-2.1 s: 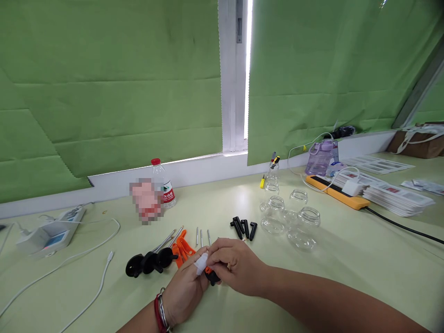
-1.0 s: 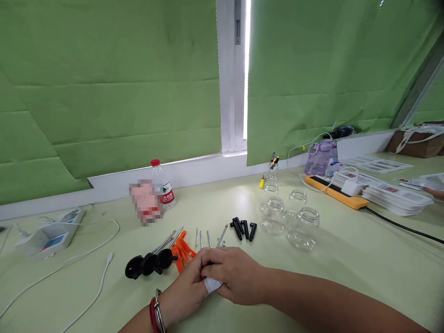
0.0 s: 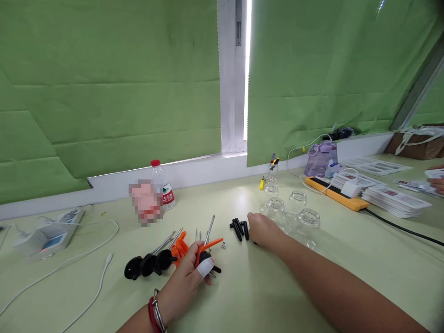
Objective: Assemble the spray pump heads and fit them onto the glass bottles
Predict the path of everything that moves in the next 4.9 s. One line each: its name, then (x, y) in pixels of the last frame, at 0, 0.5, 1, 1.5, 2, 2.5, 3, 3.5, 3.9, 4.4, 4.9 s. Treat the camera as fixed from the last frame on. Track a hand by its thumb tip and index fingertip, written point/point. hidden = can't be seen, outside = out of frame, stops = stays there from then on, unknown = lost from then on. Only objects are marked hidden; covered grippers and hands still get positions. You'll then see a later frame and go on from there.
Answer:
black pump head with orange lever and metal spout: (205, 258) (194, 246) (192, 245) (191, 250) (190, 251) (190, 252) (190, 251) (191, 253) (191, 249) (193, 244) (196, 242)
black plastic pump cylinder: (242, 225) (238, 222) (224, 254) (218, 251) (215, 253) (215, 255) (215, 255) (213, 259) (212, 262) (219, 274) (218, 277)
left hand: (213, 258)/(211, 246) (201, 244)/(201, 236) (197, 243)/(201, 237) (208, 255)/(197, 233) (208, 253)/(200, 240) (206, 256)/(198, 237) (206, 257)/(202, 241) (196, 265)/(188, 230) (201, 269)/(192, 238) (216, 279)/(187, 228) (219, 286)/(191, 231)
right hand: (255, 231)/(251, 227) (244, 225)/(239, 220) (225, 256)/(217, 255) (223, 254)/(213, 254) (221, 258)/(213, 257) (221, 258)/(212, 256) (221, 261)/(211, 256) (220, 263)/(206, 257) (214, 266)/(208, 259) (212, 269)/(207, 262) (212, 268)/(204, 264)

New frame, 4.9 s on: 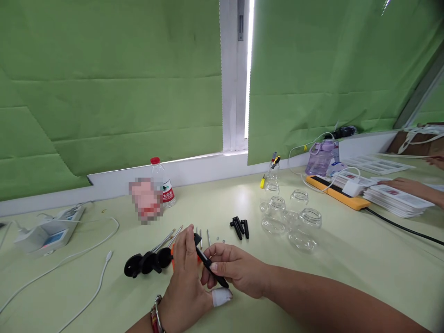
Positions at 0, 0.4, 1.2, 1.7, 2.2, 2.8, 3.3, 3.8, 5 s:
black pump head with orange lever and metal spout: (196, 240) (195, 237) (196, 238) (198, 240) (191, 247) (205, 272) (205, 274) stops
black plastic pump cylinder: (218, 276) (217, 281) (216, 284) (214, 287) (203, 296) hidden hidden hidden hidden
left hand: (219, 284)/(191, 230) (226, 292)/(207, 233) (220, 292)/(205, 238) (217, 295)/(205, 239) (214, 293)/(195, 230) (201, 273)/(205, 240) (199, 256)/(209, 247) (200, 258)/(209, 248) (202, 262)/(212, 252)
right hand: (212, 267)/(204, 263) (211, 269)/(203, 264) (212, 272)/(204, 266) (211, 276)/(202, 267) (227, 233)/(224, 232) (227, 246)/(224, 249) (228, 246)/(226, 249) (229, 247)/(228, 250) (219, 250)/(216, 249)

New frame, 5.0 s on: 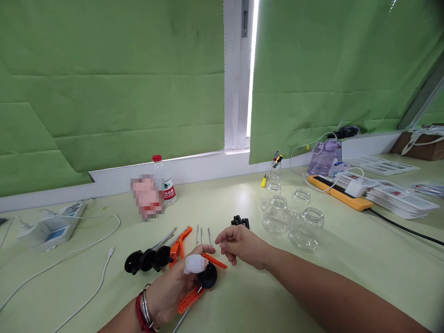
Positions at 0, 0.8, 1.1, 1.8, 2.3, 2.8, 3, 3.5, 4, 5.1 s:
black pump head with orange lever and metal spout: (207, 275) (212, 286) (212, 287) (213, 287) (213, 287) (213, 287) (213, 287) (213, 287) (213, 287) (204, 261)
small metal nut: (217, 242) hidden hidden hidden hidden hidden hidden hidden (219, 325) hidden
left hand: (203, 260)/(214, 250) (211, 274)/(222, 257) (212, 270)/(221, 260) (213, 278)/(224, 253) (212, 278)/(224, 250) (211, 280)/(222, 262) (212, 279)/(219, 267) (211, 272)/(220, 261) (210, 276)/(218, 267) (197, 244)/(214, 246)
right hand: (221, 248)/(217, 247) (212, 280)/(209, 275) (211, 284)/(207, 277) (213, 279)/(210, 275) (215, 275)/(207, 279) (215, 276)/(210, 279) (214, 280)/(212, 277) (213, 282)/(206, 276) (214, 284)/(213, 279) outside

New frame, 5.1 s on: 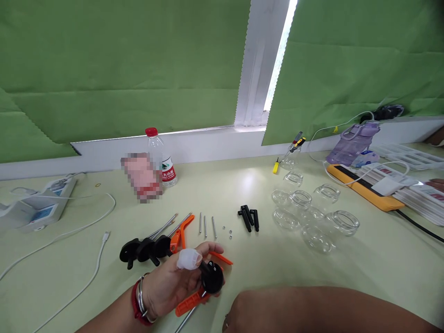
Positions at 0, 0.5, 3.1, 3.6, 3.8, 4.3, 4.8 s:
black pump head with orange lever and metal spout: (212, 277) (213, 278) hidden (222, 295) stops
right hand: outside outside (224, 287)/(221, 289) (221, 290)/(216, 290) (223, 290)/(219, 288) (224, 287)/(222, 288) (224, 289)/(217, 282)

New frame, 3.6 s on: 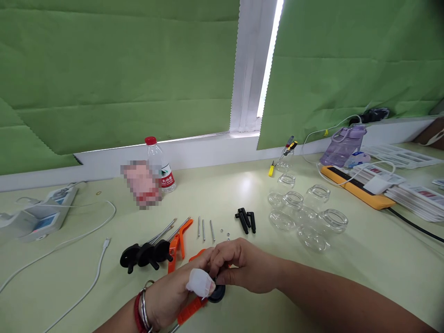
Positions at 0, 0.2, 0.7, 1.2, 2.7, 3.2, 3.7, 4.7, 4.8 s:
black pump head with orange lever and metal spout: (217, 291) (217, 292) (217, 291) (216, 291) (216, 263) stops
left hand: (210, 292)/(231, 264) (210, 292)/(228, 267) (210, 292)/(228, 270) (212, 286)/(227, 269) (214, 244)/(225, 245) (221, 249)/(230, 241) (223, 253)/(228, 247) (220, 255)/(228, 244) (220, 255)/(230, 241)
right hand: (216, 286)/(212, 286) (218, 286)/(214, 284) (219, 284)/(217, 285) (219, 285)/(213, 279) (219, 257)/(216, 247) (224, 262)/(216, 253) stops

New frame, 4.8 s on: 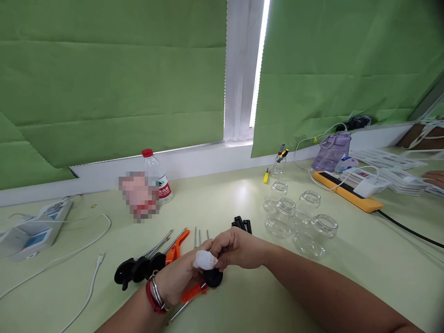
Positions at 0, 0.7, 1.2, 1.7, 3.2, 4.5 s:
left hand: (216, 264)/(226, 250) (216, 264)/(219, 258) (213, 262)/(221, 256) (214, 260)/(218, 256) (213, 260)/(223, 254) (211, 262)/(222, 261)

